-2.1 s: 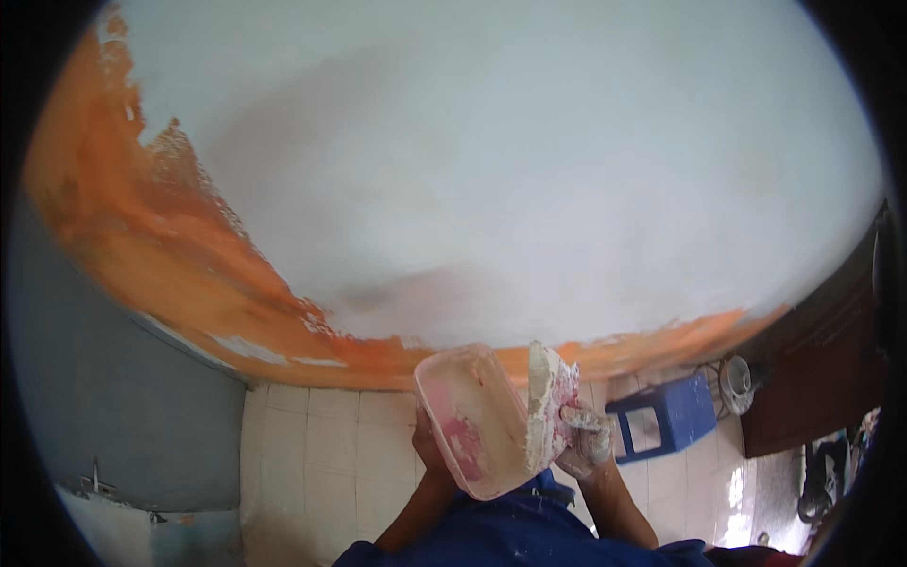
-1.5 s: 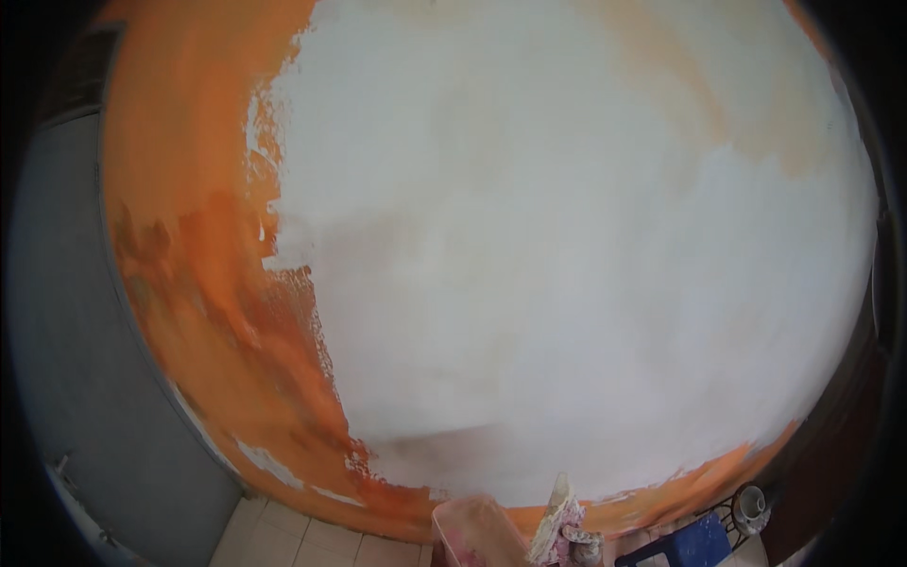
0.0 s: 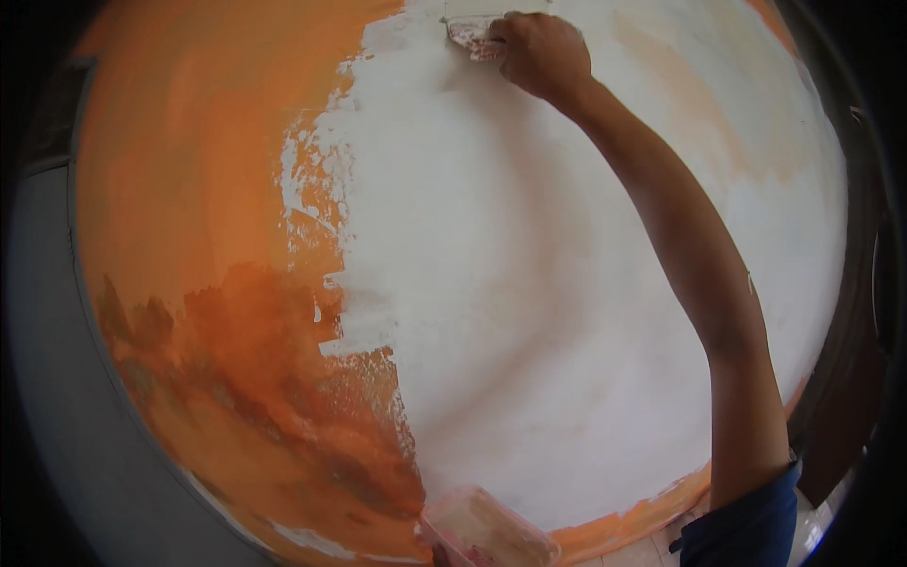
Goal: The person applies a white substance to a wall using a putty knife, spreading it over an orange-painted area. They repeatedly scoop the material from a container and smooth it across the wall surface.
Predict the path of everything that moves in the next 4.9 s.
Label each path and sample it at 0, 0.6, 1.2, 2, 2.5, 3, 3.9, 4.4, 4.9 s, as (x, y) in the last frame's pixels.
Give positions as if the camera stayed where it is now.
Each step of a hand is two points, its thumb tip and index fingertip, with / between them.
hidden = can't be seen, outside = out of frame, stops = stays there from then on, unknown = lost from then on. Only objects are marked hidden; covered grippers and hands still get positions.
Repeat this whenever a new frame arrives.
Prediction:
pink plastic putty container: hidden (477, 544) (480, 559) (481, 557) (480, 562) (468, 562) outside outside outside
red putty knife: (479, 35) (518, 1) (539, 41) (536, 35) (534, 31) (505, 79) (505, 70) (497, 61) (516, 66)
right hand: (518, 53)/(504, 40) (543, 10)/(540, 0) (579, 54)/(564, 46) (567, 14)/(563, 14) (569, 34)/(561, 26) (545, 87)/(537, 77) (544, 64)/(533, 54) (542, 69)/(536, 63) outside

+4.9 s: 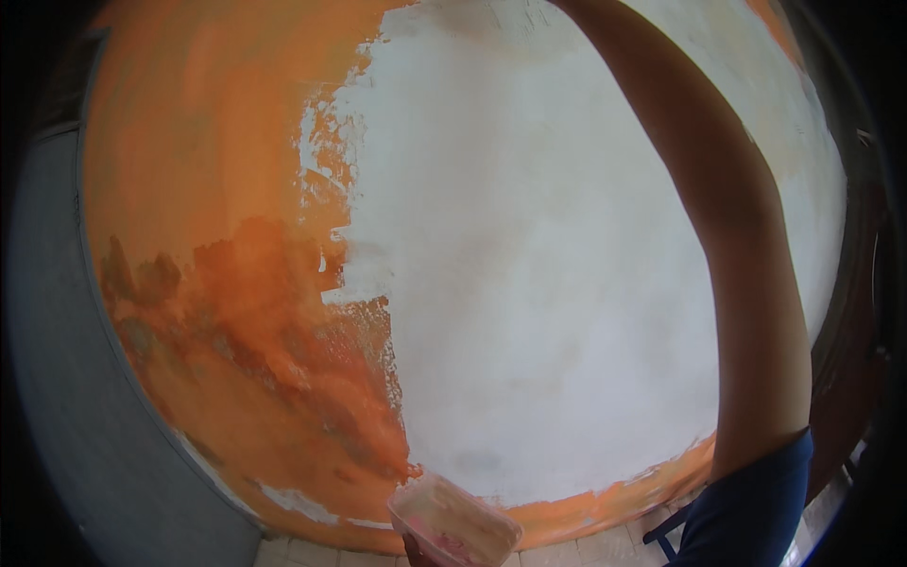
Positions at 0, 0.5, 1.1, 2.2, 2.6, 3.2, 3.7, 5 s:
red putty knife: (518, 53) (534, 60) (518, 100) (538, 26) (575, 32) (535, 128) (496, 47) (483, 46)
right hand: outside (570, 43)/(558, 33) (548, 110)/(540, 97) (567, 45)/(548, 34) (607, 36)/(590, 20) (574, 136)/(556, 124) (521, 77)/(516, 72) (513, 67)/(499, 56)

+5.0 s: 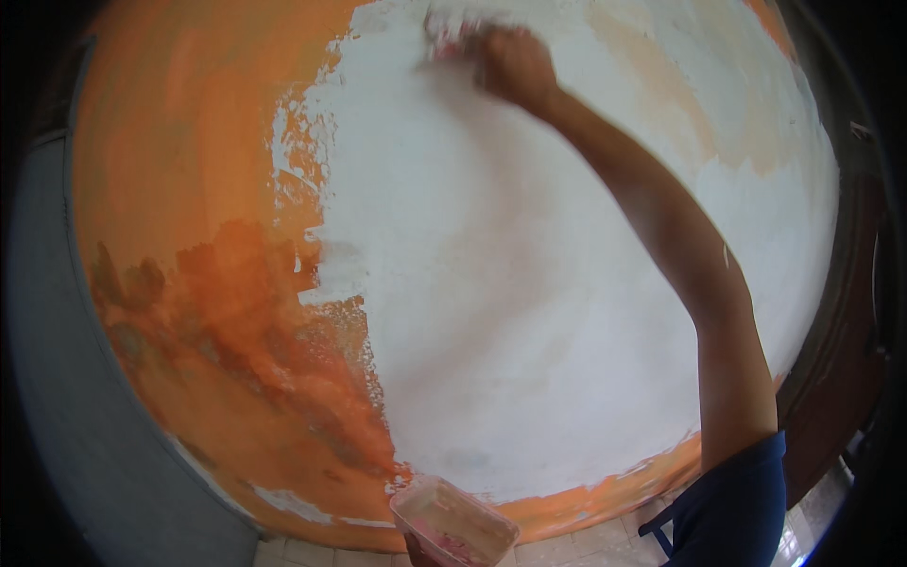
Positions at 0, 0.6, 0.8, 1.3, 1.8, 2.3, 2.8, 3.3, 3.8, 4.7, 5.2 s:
pink plastic putty container: (455, 523) (442, 523) (440, 525) (437, 526) (447, 524) (440, 526) (445, 527) (446, 526) (458, 516) (456, 516) (466, 520)
red putty knife: (459, 38) (425, 55) (413, 62) (512, 16) (504, 55) (494, 102) (488, 107) (557, 43) (558, 57) (559, 83) (580, 14)
left hand: (404, 531)/(427, 502) (395, 529)/(422, 502) (391, 529)/(420, 501) (388, 530)/(416, 500) (399, 526)/(425, 498) (390, 533)/(415, 506) (397, 531)/(422, 500) (396, 533)/(423, 504) (412, 523)/(436, 497) (409, 526)/(436, 502) (420, 528)/(448, 501)
right hand: (491, 58)/(476, 48) outside (446, 77)/(438, 66) (540, 37)/(532, 24) outside (541, 101)/(511, 79) (527, 116)/(496, 105) (582, 78)/(570, 65) outside (594, 105)/(572, 89) (608, 44)/(587, 22)

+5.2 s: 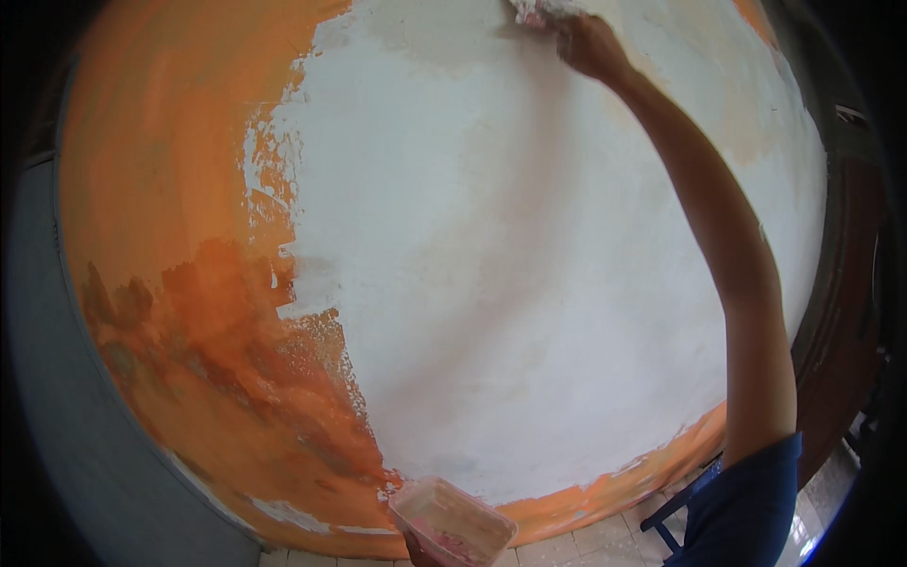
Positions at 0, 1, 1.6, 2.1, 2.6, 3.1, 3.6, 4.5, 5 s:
red putty knife: (541, 13) (558, 143) (498, 73) (504, 50) (510, 27) (450, 123) (420, 21) (499, 126) (460, 92)
left hand: (406, 533)/(433, 506) (422, 538)/(448, 508) (419, 533)/(453, 501) (421, 526)/(446, 499) (415, 525)/(439, 503) (412, 531)/(434, 505) (398, 534)/(423, 503) (404, 536)/(431, 508) (415, 533)/(441, 507)
right hand: (571, 41)/(549, 21) (593, 152)/(567, 141) (534, 94)/(509, 82) outside (544, 27)/(531, 14) (486, 149)/(476, 143) (453, 24)/(440, 13) (536, 122)/(512, 108) (493, 122)/(472, 106)

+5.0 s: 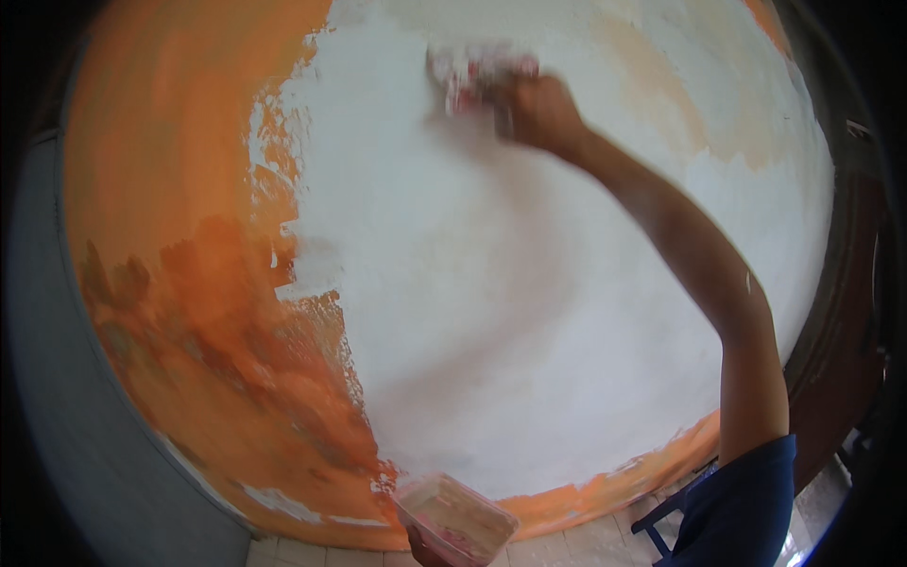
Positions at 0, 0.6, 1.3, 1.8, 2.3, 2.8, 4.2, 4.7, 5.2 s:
pink plastic putty container: (456, 522) (453, 522) (465, 523) (482, 536) (476, 533) (498, 509) (510, 520) (494, 530) (500, 528)
red putty knife: (473, 77) (563, 30) (582, 48) (602, 188) (648, 59) (614, 53) (587, 141) (633, 142) hidden
left hand: (408, 528)/(435, 502) (407, 527)/(433, 501) (422, 523)/(450, 499) (441, 533)/(463, 513) (432, 537)/(464, 509) (455, 517)/(478, 489) (470, 531)/(488, 506) (451, 543)/(475, 517) (452, 542)/(474, 513)
right hand: (505, 108)/(485, 92) (592, 65)/(573, 52) (600, 80)/(588, 59) (642, 201)/(637, 188) (664, 33)/(652, 48) (622, 46)/(637, 40) (634, 143)/(614, 121) (668, 150)/(651, 138) (619, 17)/(616, 7)

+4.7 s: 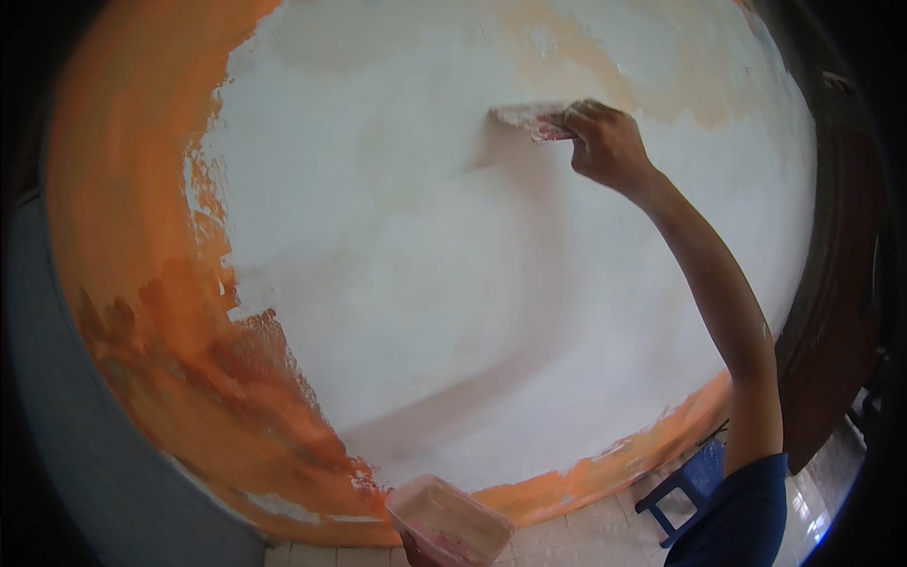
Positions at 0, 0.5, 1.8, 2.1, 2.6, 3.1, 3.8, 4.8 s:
pink plastic putty container: (449, 523) (454, 521) (507, 523) (529, 544) (537, 526) (535, 532) (526, 539) (524, 543)
red putty knife: (539, 119) hidden (571, 450) (585, 481) (586, 502) (581, 503) (570, 520) (553, 530)
left hand: (405, 535)/(432, 510) (405, 534)/(430, 506) (463, 525)/(475, 505) (493, 536)/(503, 522) (490, 533)/(517, 510) (501, 540)/(513, 522) (496, 557)/(509, 529) (489, 564)/(510, 528)
right hand: (582, 120)/(558, 110) outside (585, 449)/(582, 440) (597, 481)/(593, 469) (599, 504)/(600, 486) (596, 507)/(598, 488) (579, 526)/(584, 503) (562, 537)/(568, 524)

